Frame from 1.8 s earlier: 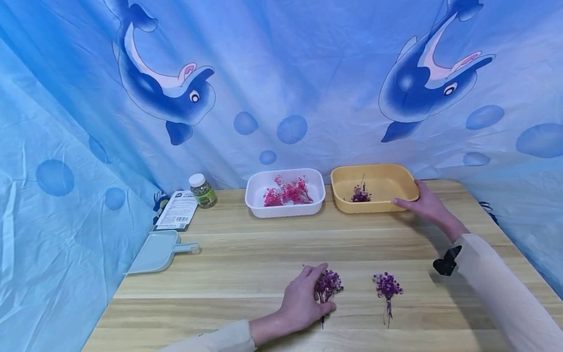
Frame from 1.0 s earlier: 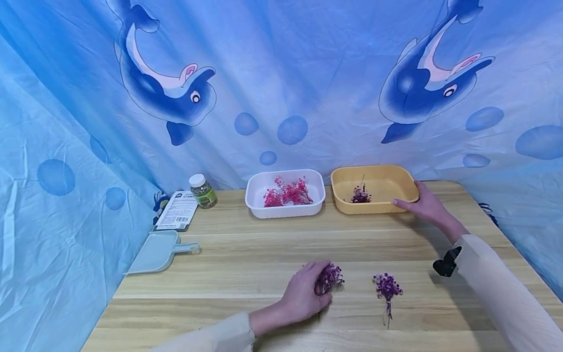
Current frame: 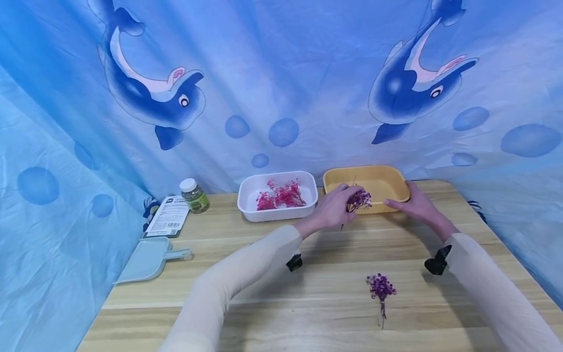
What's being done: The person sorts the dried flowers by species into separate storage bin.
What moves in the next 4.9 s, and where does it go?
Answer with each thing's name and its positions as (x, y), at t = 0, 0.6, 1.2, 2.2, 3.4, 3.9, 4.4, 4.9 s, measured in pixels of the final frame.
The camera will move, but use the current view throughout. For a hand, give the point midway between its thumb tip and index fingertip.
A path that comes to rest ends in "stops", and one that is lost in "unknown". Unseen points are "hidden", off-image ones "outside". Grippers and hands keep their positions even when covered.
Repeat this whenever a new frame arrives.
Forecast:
purple dried flower sprig: (357, 201) (367, 180) (366, 168) (367, 171) (367, 182) stops
left hand: (356, 202) (363, 180) (363, 168) (363, 170) (361, 194) (369, 239) (367, 275) (377, 286)

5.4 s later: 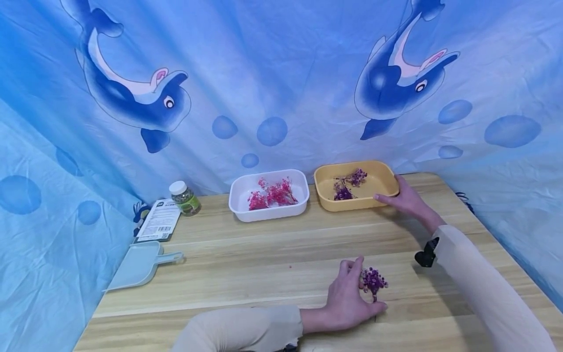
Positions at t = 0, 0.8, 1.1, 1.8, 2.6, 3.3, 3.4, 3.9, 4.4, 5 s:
purple dried flower sprig: (373, 283) (373, 281) (373, 281) (370, 279) (353, 244) (353, 192) (355, 188) (357, 178) (357, 173) (360, 175)
left hand: (371, 284) (370, 285) (368, 285) (364, 281) (350, 246) (352, 193) (353, 190) (355, 180) (354, 173) (358, 175)

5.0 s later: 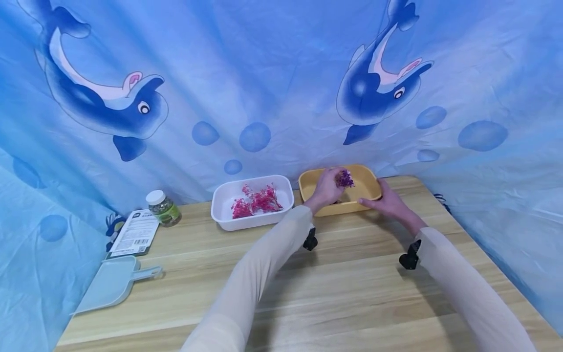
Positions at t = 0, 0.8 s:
purple dried flower sprig: (344, 179) (351, 197)

